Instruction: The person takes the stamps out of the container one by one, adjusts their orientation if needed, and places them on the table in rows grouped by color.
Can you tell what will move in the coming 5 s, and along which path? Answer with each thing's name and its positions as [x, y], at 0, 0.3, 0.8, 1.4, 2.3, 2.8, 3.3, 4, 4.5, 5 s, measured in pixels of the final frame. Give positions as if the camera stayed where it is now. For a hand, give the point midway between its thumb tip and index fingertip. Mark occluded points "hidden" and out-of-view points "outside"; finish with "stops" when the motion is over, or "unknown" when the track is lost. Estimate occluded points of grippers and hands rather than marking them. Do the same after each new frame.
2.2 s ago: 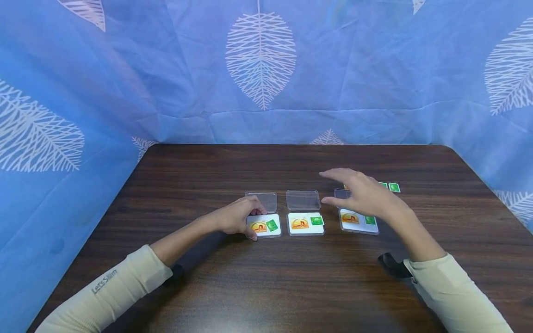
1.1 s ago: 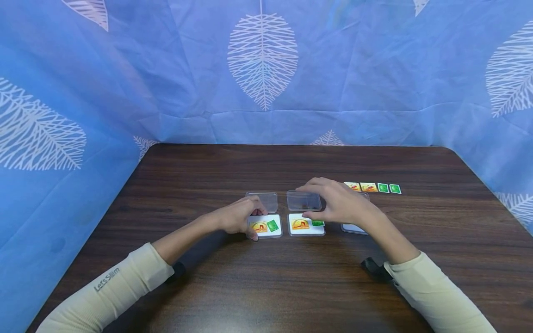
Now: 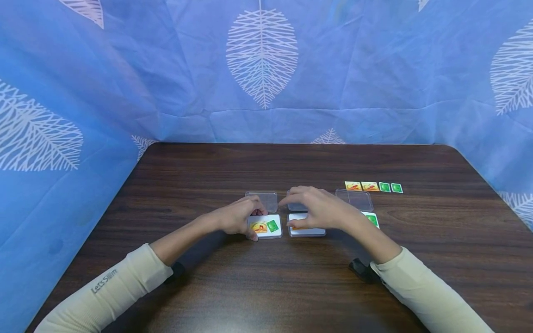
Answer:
right hand: [289, 216] [285, 218] [276, 224] [268, 226] stops

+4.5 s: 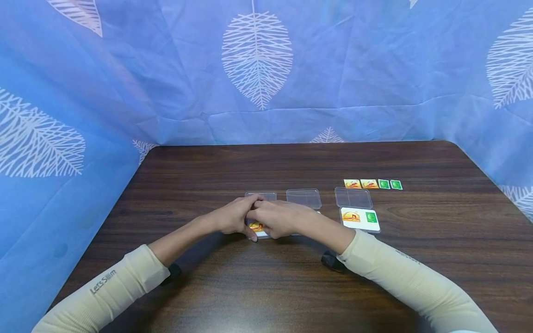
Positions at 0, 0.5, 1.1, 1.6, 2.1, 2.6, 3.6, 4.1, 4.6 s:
orange and yellow stamp: [257, 227] [257, 227] [256, 226] [256, 225] [256, 224] [256, 222] [268, 219] [276, 215] [283, 208]
right hand: [263, 227] [265, 226] [262, 224] [260, 222] [262, 220] [264, 220] [273, 214] [282, 209] [290, 202]

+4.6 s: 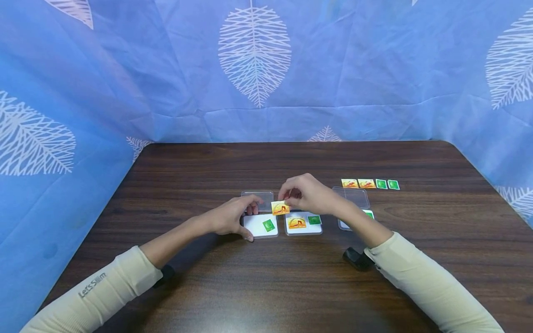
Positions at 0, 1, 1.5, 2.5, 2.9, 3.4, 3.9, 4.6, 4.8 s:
orange and yellow stamp: [281, 208] [293, 199] [298, 197] [311, 183] [314, 181] [319, 178] [325, 177] stops
right hand: [288, 202] [302, 194] [307, 192] [321, 179] [324, 176] [329, 174] [336, 173] stops

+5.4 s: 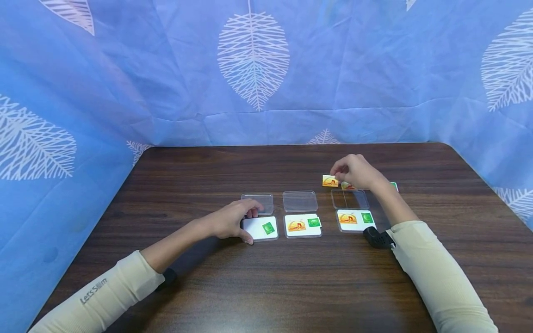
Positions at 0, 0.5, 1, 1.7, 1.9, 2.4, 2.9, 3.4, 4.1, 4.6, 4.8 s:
right hand: [341, 176] [342, 176] [342, 178] [341, 180] [341, 181] [341, 180] [341, 180] [341, 181] [330, 186] [315, 191] [312, 193]

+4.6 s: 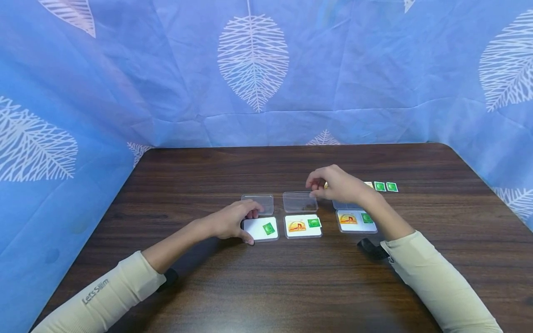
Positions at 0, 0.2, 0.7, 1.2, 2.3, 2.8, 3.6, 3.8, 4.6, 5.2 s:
right hand: [315, 192] [312, 193] [303, 199] [293, 207] [277, 221] [274, 227] stops

